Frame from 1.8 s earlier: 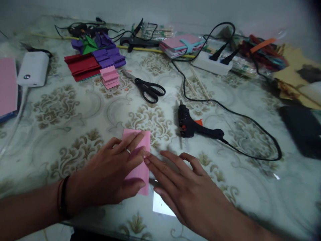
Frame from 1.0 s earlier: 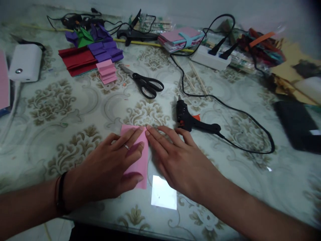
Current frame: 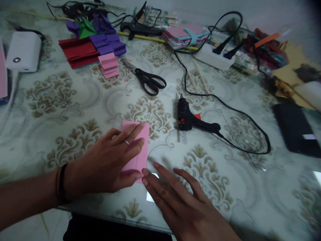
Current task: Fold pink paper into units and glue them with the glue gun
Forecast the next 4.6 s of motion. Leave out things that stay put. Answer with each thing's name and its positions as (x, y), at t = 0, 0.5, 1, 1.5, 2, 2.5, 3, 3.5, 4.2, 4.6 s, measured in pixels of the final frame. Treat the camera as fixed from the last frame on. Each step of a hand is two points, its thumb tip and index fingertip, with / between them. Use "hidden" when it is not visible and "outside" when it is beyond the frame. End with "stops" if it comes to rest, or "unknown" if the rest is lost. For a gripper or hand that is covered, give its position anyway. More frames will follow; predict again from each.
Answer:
left hand: (137, 168)/(142, 143) (138, 170)/(148, 137) (139, 170)/(147, 134) (140, 175)/(148, 136) (138, 175)/(145, 132) stops
right hand: (158, 205)/(143, 183) (158, 176)/(142, 160) (154, 179)/(136, 167) (162, 171)/(144, 162) (162, 145)/(146, 129) (162, 162)/(148, 155) (156, 190)/(154, 194) (156, 180)/(147, 175) (161, 159)/(147, 155) (163, 149)/(148, 137)

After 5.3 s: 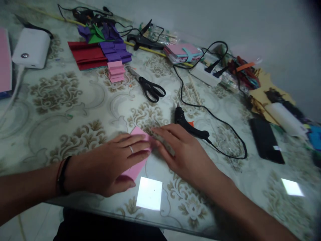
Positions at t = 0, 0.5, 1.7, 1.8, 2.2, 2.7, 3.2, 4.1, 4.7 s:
pink paper sheet: (136, 155) (135, 164) (143, 188) (143, 197) (142, 184) (143, 164) stops
left hand: (133, 179)/(151, 155) (130, 194)/(143, 188) (131, 183)/(139, 190) unknown
right hand: (158, 140)/(150, 130) (145, 163)/(136, 147) (134, 228)/(135, 193) (137, 224)/(135, 201) (158, 189)/(147, 183) (156, 160)/(150, 146) (147, 152)/(145, 135) (158, 165)/(149, 167) (156, 171)/(145, 173)

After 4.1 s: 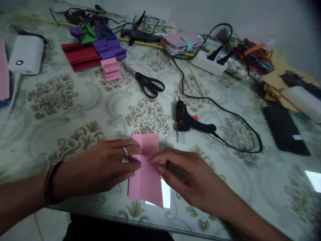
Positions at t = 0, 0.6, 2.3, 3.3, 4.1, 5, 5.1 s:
pink paper sheet: (145, 168) (144, 167) (137, 165) (138, 165) (136, 165) stops
left hand: (132, 165)/(134, 172) (131, 165)/(136, 167) (130, 163)/(140, 168) (141, 168)/(140, 162) (137, 164)/(138, 166) (136, 164)/(140, 159) (133, 161)/(140, 156)
right hand: (160, 165)/(150, 167) (158, 171)/(146, 174) (149, 173)/(139, 165) (143, 163)/(147, 156) (147, 174)/(143, 172) (144, 164)/(141, 159) (143, 163)/(141, 156)

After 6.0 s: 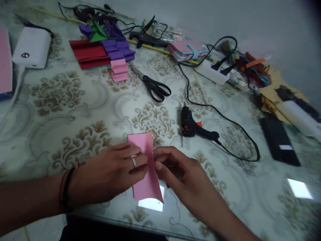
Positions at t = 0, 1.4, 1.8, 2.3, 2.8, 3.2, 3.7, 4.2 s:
left hand: (141, 172)/(143, 172) (138, 160)/(141, 157) (136, 162)/(137, 159) (132, 158)/(139, 165) (132, 159)/(144, 164) (133, 159)/(142, 166) (135, 161)/(138, 165) (140, 166)/(141, 162)
right hand: (154, 162)/(150, 155) (147, 171)/(143, 159) (151, 194)/(146, 177) (148, 200)/(144, 178) (147, 197)/(142, 180) (146, 197)/(142, 180) (155, 204)/(145, 190) (162, 202)/(146, 194)

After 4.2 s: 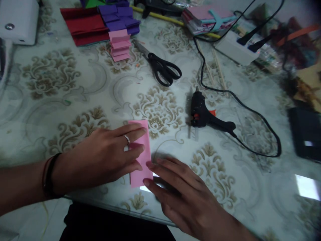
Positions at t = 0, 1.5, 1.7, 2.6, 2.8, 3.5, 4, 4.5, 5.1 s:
left hand: (139, 156)/(140, 152) (136, 155)/(138, 150) (136, 157)/(138, 148) (138, 167)/(138, 148) (140, 171)/(139, 149) (138, 167)/(141, 146) (137, 164)/(140, 147) (141, 171)/(143, 150) (140, 170)/(140, 149)
right hand: (161, 192)/(145, 183) (154, 198)/(144, 184) (152, 203)/(143, 188) (168, 192)/(151, 180) (169, 197)/(152, 184) (158, 187)/(144, 172) (160, 190)/(146, 176) (166, 193)/(149, 180) (160, 178)/(149, 157)

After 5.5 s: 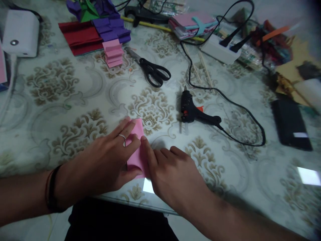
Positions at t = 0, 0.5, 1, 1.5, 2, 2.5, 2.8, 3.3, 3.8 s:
left hand: (137, 166)/(140, 142) (137, 166)/(140, 141) (137, 168)/(141, 142) (138, 167)/(138, 142) (139, 166)/(138, 141) (137, 167)/(145, 142) (136, 166)/(145, 140) (137, 166)/(142, 135) (137, 162)/(141, 129)
right hand: (156, 163)/(143, 138) (147, 143)/(141, 123) (148, 142)/(140, 122) (159, 170)/(144, 148) (162, 197)/(145, 176) (160, 198)/(146, 174) (162, 194)/(145, 163) (152, 163)/(142, 142) (146, 138)/(141, 120)

